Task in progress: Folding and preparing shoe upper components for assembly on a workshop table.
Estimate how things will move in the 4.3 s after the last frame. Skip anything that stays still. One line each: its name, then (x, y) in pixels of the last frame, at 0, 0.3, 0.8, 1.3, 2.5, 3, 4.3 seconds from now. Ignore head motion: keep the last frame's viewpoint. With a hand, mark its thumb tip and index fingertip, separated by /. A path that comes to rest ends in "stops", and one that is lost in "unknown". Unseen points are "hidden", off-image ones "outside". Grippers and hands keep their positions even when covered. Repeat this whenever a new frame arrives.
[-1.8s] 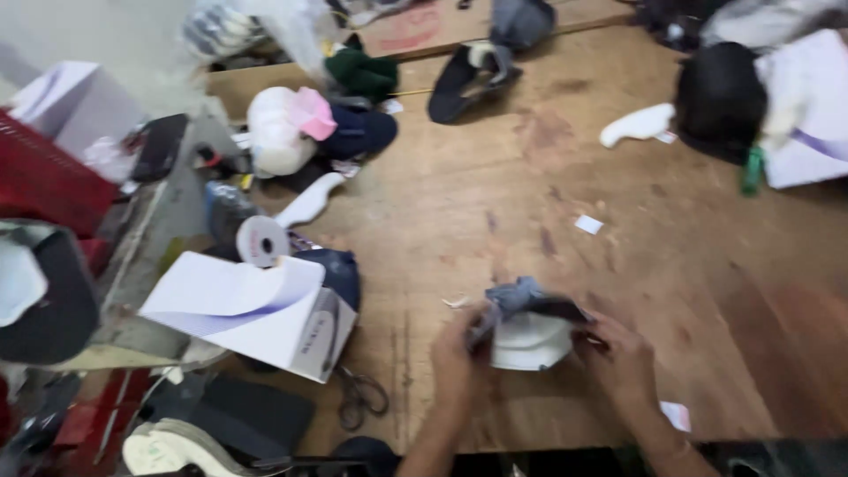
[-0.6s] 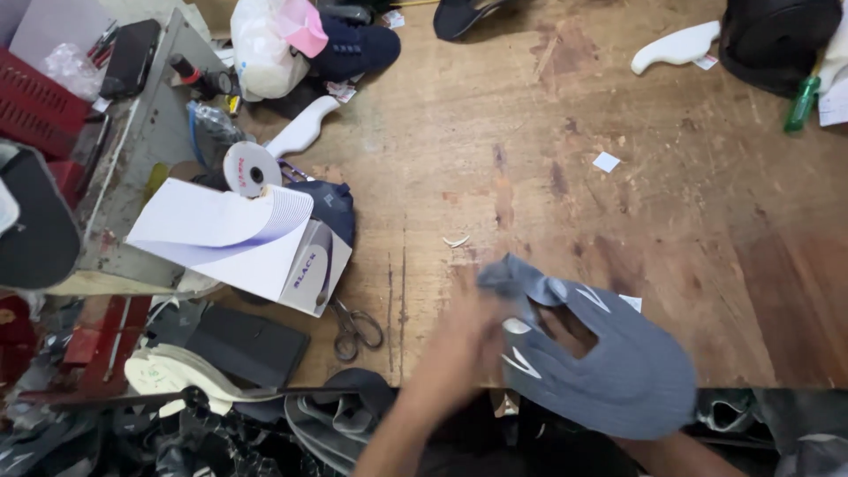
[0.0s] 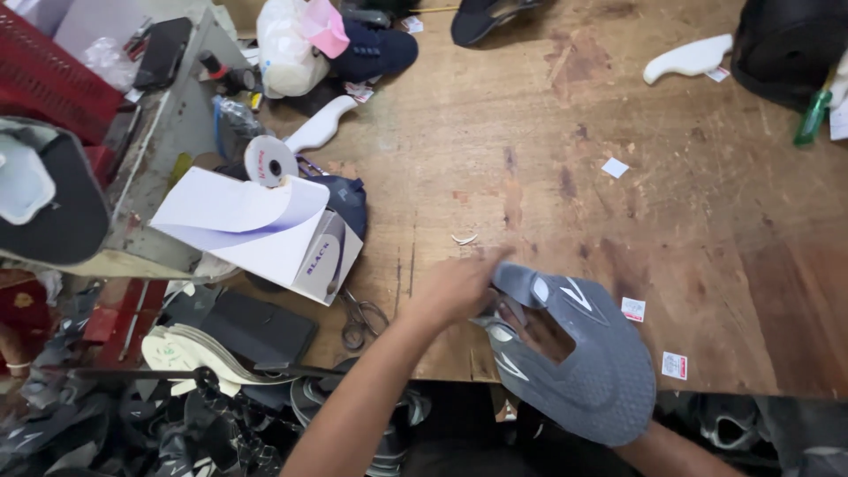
grey shoe upper with white logo: (572, 351) (550, 315) (545, 296) (463, 263) (486, 272) (502, 258) (512, 261)
left hand: (494, 287)/(503, 268) (525, 231)/(528, 214) (621, 358)/(614, 354) (495, 260)/(498, 251) (507, 287)/(505, 281) (504, 273)/(516, 267) (513, 326)/(509, 320)
right hand: (522, 347)/(509, 310) (522, 333)/(521, 289) (503, 325)/(501, 292) (491, 329)/(488, 295) (496, 331)/(507, 305) (509, 340)/(519, 313) (516, 272)/(533, 266)

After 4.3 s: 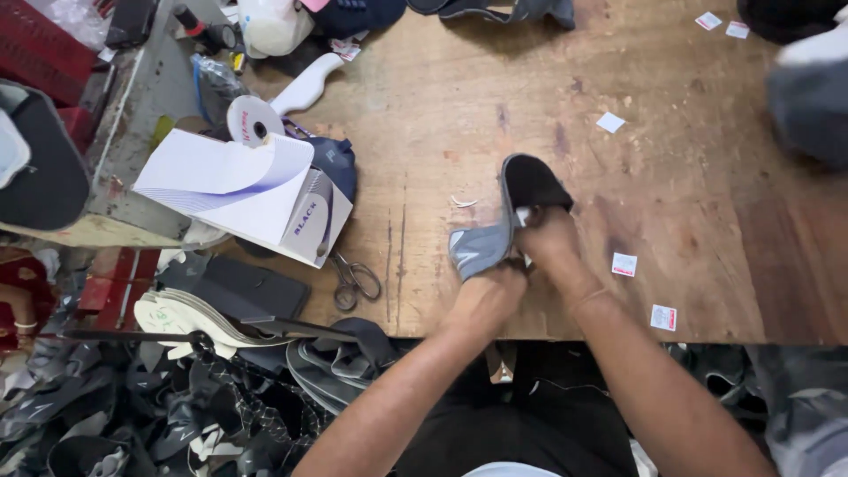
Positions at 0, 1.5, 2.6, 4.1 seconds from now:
grey shoe upper with white logo: (510, 219) (520, 270) (515, 218) (509, 206)
left hand: (510, 283)/(507, 277) (519, 287)/(527, 240) (506, 245)/(502, 224) (491, 217)/(495, 202)
right hand: (514, 229)/(531, 223) (541, 287)/(530, 233) (539, 259)/(523, 236) (504, 248)/(485, 225)

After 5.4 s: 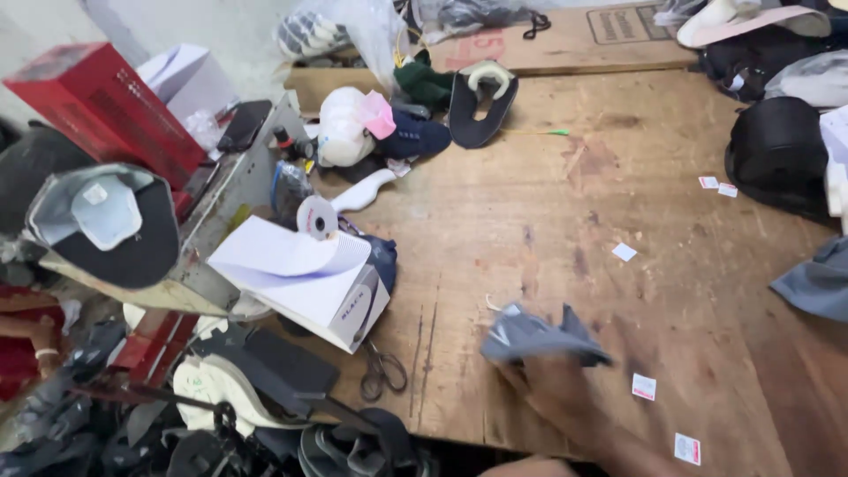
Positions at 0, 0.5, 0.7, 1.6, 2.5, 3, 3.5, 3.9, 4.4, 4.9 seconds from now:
grey shoe upper with white logo: (541, 338) (478, 302) (469, 307) (518, 325) (494, 345) (490, 331) (492, 328) (489, 328) (496, 322) (495, 312)
left hand: (499, 322)/(498, 311) (486, 320)/(484, 307) (484, 313)/(482, 294) (528, 328)/(535, 309) (509, 330)/(515, 312) (503, 315)/(506, 306) (514, 324)/(512, 303) (512, 330)/(509, 306) (510, 312)/(514, 301) (514, 339)/(521, 302)
right hand: (496, 346)/(505, 314) (488, 344)/(494, 318) (496, 330)/(496, 320) (540, 336)/(543, 318) (507, 369)/(511, 341) (511, 356)/(521, 332) (525, 351)/(526, 334) (527, 350)/(529, 339) (535, 354)/(535, 341) (519, 362)/(519, 341)

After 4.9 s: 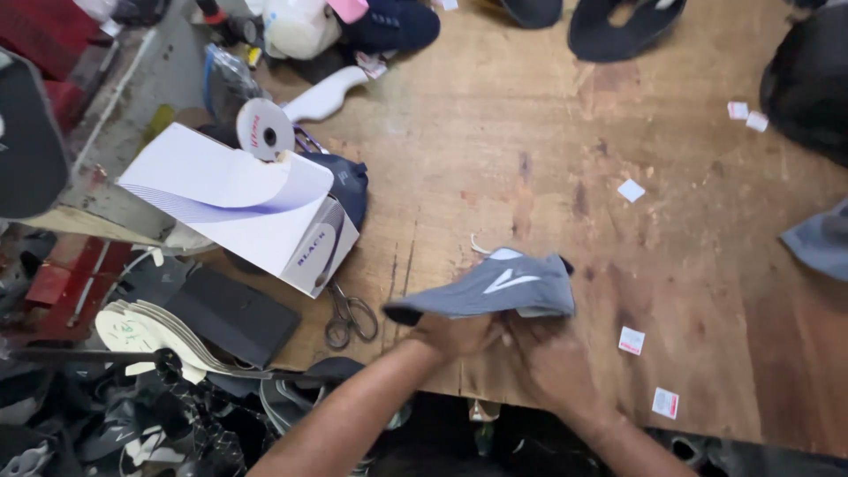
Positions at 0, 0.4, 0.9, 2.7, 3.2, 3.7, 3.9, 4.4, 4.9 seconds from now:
grey shoe upper with white logo: (490, 289) (549, 292) (601, 377) hidden hidden hidden hidden hidden hidden
grey shoe upper with white logo: (527, 11) (527, 11) (527, 11) (527, 11) (527, 11) outside (626, 190) (631, 341) (663, 459)
left hand: (512, 321)/(522, 280) (525, 433)/(506, 393) (588, 454)/(584, 439) unknown
right hand: (516, 343)/(515, 320) (558, 300)/(555, 283) (552, 394)/(546, 354) (528, 203)/(523, 184) (480, 56)/(503, 34) (611, 51)/(609, 40) (623, 237)/(624, 215) (543, 353)/(550, 324) (562, 409)/(581, 354)

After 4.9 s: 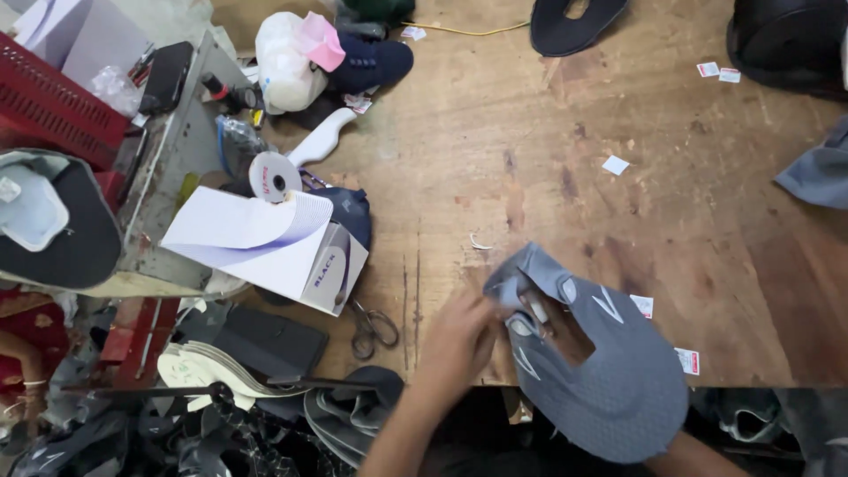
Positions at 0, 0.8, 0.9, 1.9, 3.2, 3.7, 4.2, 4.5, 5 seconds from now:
grey shoe upper with white logo: (594, 355) (580, 319) (551, 296) (548, 283) (531, 275) (547, 277) (555, 252) (556, 266) (544, 290)
left hand: (491, 337)/(506, 313) (583, 359)/(570, 337) (588, 341)/(568, 321) (584, 318)/(579, 310) (542, 287)/(543, 292) (556, 291)/(559, 279) (542, 334)/(540, 332) (542, 312)/(551, 276) (574, 360)/(565, 287)
right hand: (519, 339)/(529, 289) (528, 327)/(524, 284) (527, 328)/(525, 288) (516, 335)/(524, 293) (522, 329)/(527, 296) (519, 356)/(538, 311) (555, 275)/(567, 265) (552, 268)/(561, 268) (577, 369)/(584, 352)

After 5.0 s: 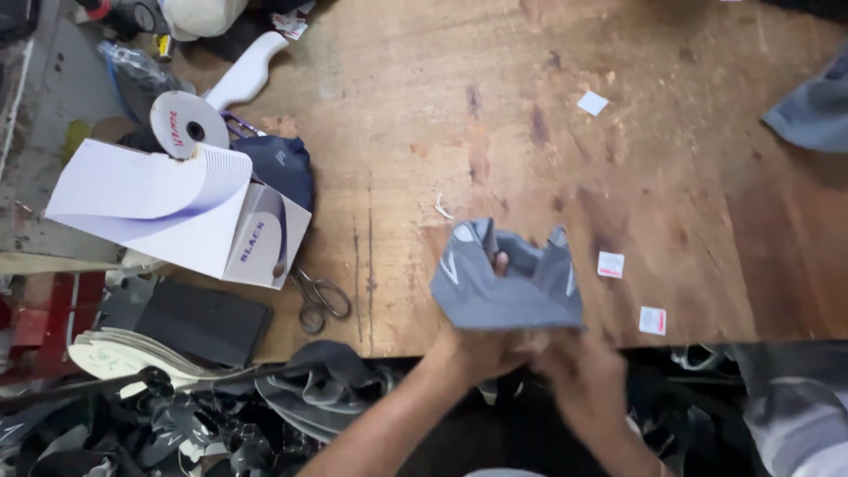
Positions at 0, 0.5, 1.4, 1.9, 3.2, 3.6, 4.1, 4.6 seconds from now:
grey shoe upper with white logo: (507, 278) (520, 289) (556, 247) (530, 251) (557, 230) (560, 256) (518, 251) (478, 252)
left hand: (540, 346)/(532, 272) (511, 318)/(509, 260) (533, 299)/(515, 262) (510, 235)/(494, 237) (557, 322)/(548, 265) (496, 291)/(506, 236) (609, 408)/(612, 385) (487, 267)/(490, 234)
right hand: (544, 352)/(551, 333) (531, 316)/(514, 266) (561, 288)/(547, 268) (523, 308)/(513, 271) (547, 239)/(529, 227) (516, 334)/(514, 286) (505, 284)/(505, 260) (507, 280)/(508, 260)

